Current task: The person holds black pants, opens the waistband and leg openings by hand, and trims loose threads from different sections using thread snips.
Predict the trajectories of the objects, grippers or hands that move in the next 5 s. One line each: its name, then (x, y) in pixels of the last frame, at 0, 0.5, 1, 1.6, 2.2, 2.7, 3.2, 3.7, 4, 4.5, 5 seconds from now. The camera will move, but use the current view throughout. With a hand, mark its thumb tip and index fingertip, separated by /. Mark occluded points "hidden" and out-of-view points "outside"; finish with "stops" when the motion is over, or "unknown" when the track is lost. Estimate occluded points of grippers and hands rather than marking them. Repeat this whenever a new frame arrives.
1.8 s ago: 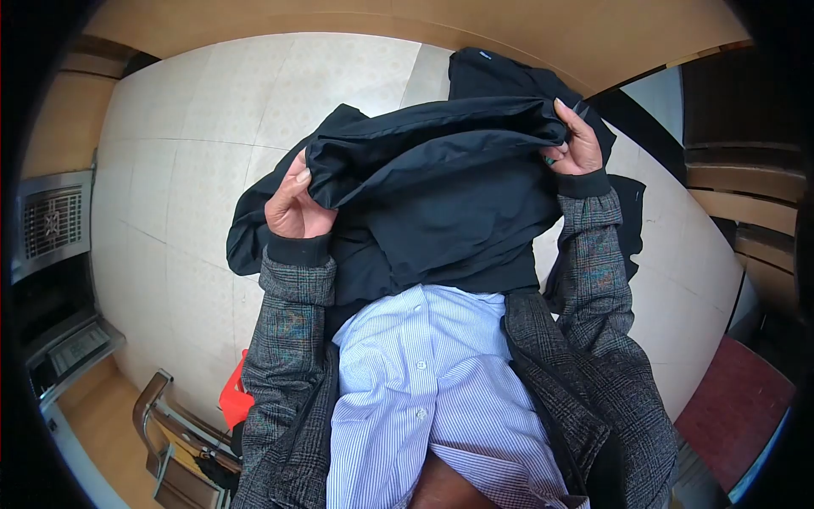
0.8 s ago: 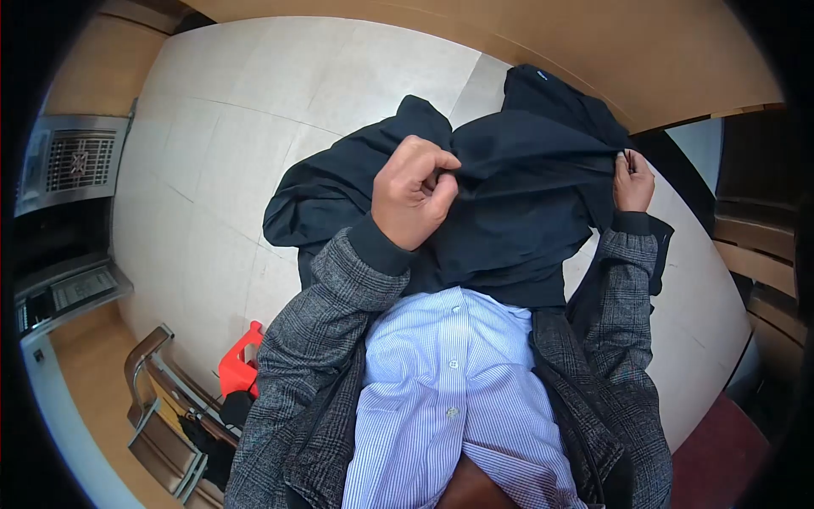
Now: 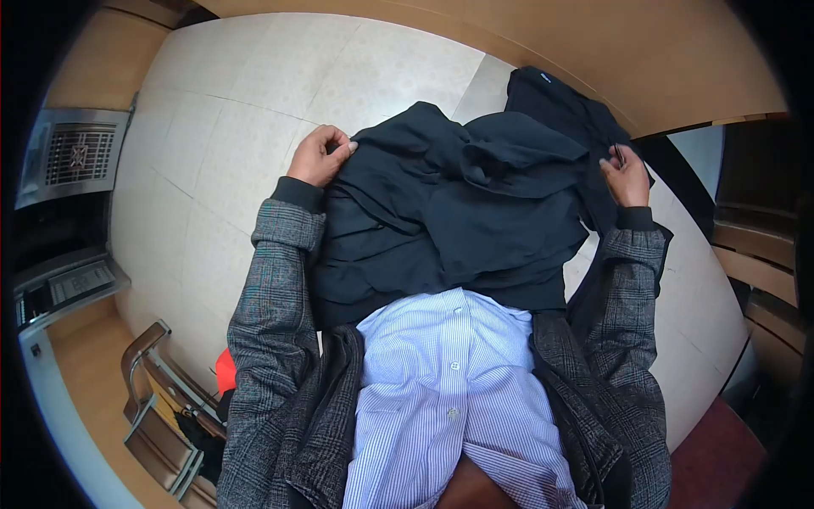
black pants: (458, 210) (419, 218) (395, 218) (403, 229) (384, 230) (388, 239) (388, 232) (391, 233) (400, 237) (405, 243) (396, 251)
thread snips: (618, 157) (425, 88) (406, 123) hidden hidden hidden (450, 178) (499, 158) (494, 152) (490, 149) (461, 181)
left hand: (349, 149)/(346, 151) (347, 208)/(341, 205) (350, 212)/(342, 199) (351, 176)/(366, 157) (289, 208)/(287, 200) (284, 203)/(270, 191) (275, 201)/(274, 188) (257, 207)/(261, 190) (262, 211)/(270, 195) (249, 217)/(252, 202) (244, 212)/(250, 210)
right hand: (605, 160)/(610, 157) (411, 106)/(422, 113) (393, 147)/(380, 135) (388, 190)/(372, 188) (432, 230)/(413, 227) (428, 234)/(417, 223) (442, 186)/(443, 175) (476, 152)/(469, 151) (470, 154)/(466, 154) (462, 153)/(458, 151) (426, 206)/(426, 198)

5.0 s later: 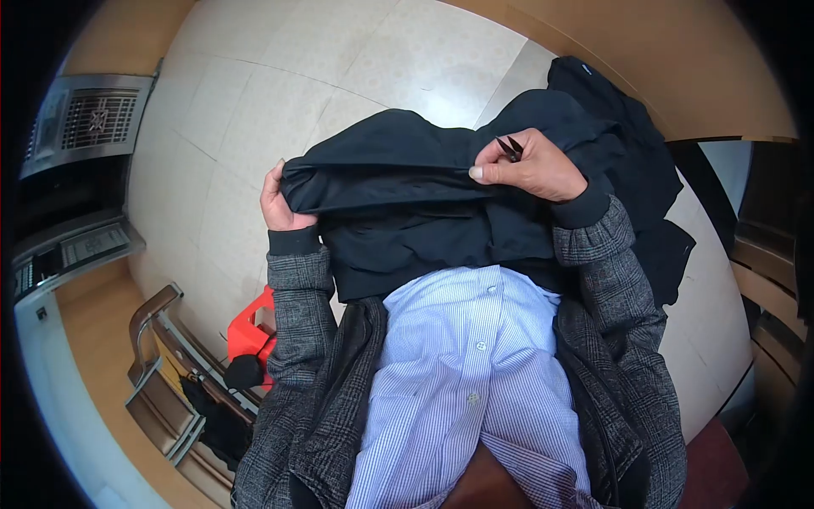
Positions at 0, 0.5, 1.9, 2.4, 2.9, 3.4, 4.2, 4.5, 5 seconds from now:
black pants: (439, 216) (439, 211) (428, 205) (442, 200) (454, 198) (454, 198) (449, 202) stops
thread snips: (513, 151) (535, 131) (544, 137) (517, 149) (546, 139) (531, 155) (504, 195) (501, 202) (511, 198)
left hand: (279, 167)/(285, 165) (286, 162)/(298, 157) (297, 198)/(299, 138) (279, 212)/(275, 147) (274, 216)/(269, 153) (272, 217)/(269, 156) (264, 200)/(266, 167) (259, 196)/(251, 178) (252, 198)/(244, 186)
right hand: (476, 172)/(476, 166) (500, 138)/(499, 139) (515, 158)/(508, 129) (506, 156)/(498, 141) (514, 149)/(510, 131) (498, 176)/(497, 155) (490, 200)/(489, 191) (489, 208)/(472, 190) (498, 197)/(484, 178)

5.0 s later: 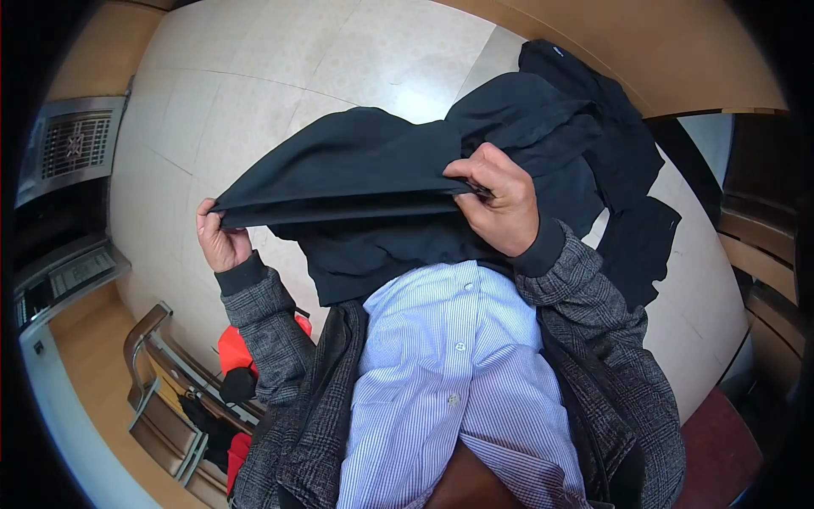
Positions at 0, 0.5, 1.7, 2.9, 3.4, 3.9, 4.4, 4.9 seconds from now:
thread snips: (480, 191) (458, 208) (499, 103) (509, 104) stops
left hand: (221, 214)/(212, 203) (218, 211)/(214, 202) (261, 180)/(265, 167) (290, 183)/(298, 173) (292, 180)/(301, 170) (294, 176)/(301, 160) (310, 188)/(291, 154) (291, 185)/(277, 157)
right hand: (467, 191)/(449, 173) (452, 207)/(431, 187) (482, 89)/(474, 90) (492, 94)/(480, 84) (495, 94)/(477, 80) (497, 98)/(483, 79) (493, 107)/(485, 76) (485, 112)/(473, 81)

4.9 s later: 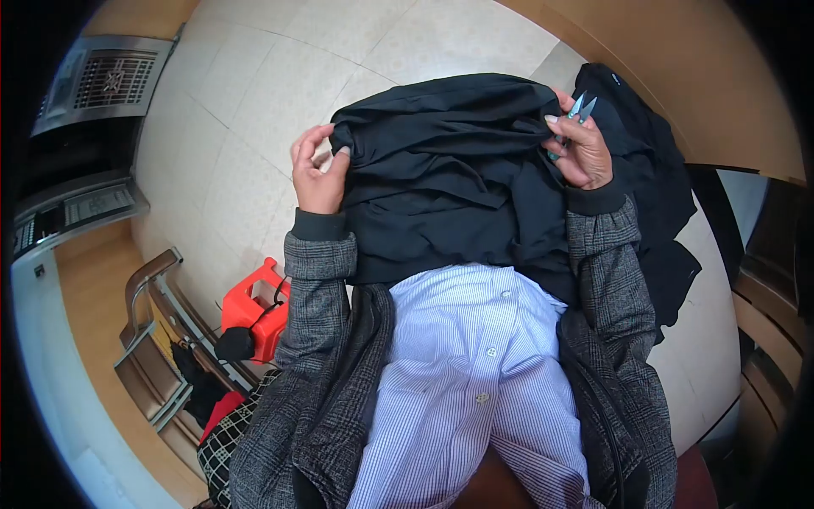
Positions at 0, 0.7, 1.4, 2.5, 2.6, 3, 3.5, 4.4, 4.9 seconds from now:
black pants: (460, 191) (482, 191) (481, 189) (481, 191) (476, 190) (457, 183) (452, 182) (454, 181) (452, 188)
left hand: (338, 154)/(330, 123) (435, 175)/(442, 168) (429, 181)/(435, 177) (428, 183)/(435, 176) (422, 184)/(428, 176) (318, 128)/(314, 125) (327, 137)/(331, 137) (318, 147)/(310, 132) (286, 134)/(280, 122)
right hand: (548, 124)/(541, 91) (547, 122)/(543, 96) (552, 114)/(546, 93) (555, 112)/(543, 94) (553, 111)/(541, 94) (552, 112)/(541, 94) (551, 113)/(538, 95) (547, 117)/(539, 99) (530, 123)/(530, 110)

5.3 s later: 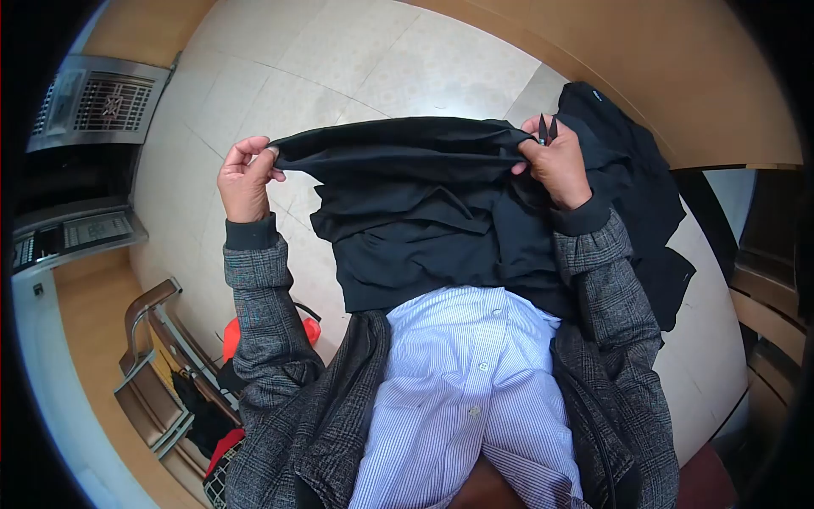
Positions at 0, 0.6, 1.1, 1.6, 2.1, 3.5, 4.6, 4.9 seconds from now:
black pants: (445, 216) (443, 201) (457, 211) (489, 206) (507, 216) (496, 222) (523, 218) (524, 216)
thread snips: (547, 135) (528, 59) (473, 59) (586, 176) (558, 205) (555, 202) (624, 175) (643, 175)
left hand: (271, 151)/(266, 139) (269, 143)/(269, 131) (426, 122)/(419, 98) (399, 104)/(392, 95) (508, 158)/(501, 156) (482, 138)/(492, 141) (485, 138)/(493, 137) (481, 134)/(490, 134)
right hand: (518, 139)/(519, 131) (490, 73)/(495, 63) (428, 78)/(434, 64) (553, 179)/(555, 170) (541, 200)/(542, 190) (533, 201)/(534, 191) (610, 172)/(610, 170) (627, 168)/(623, 167)

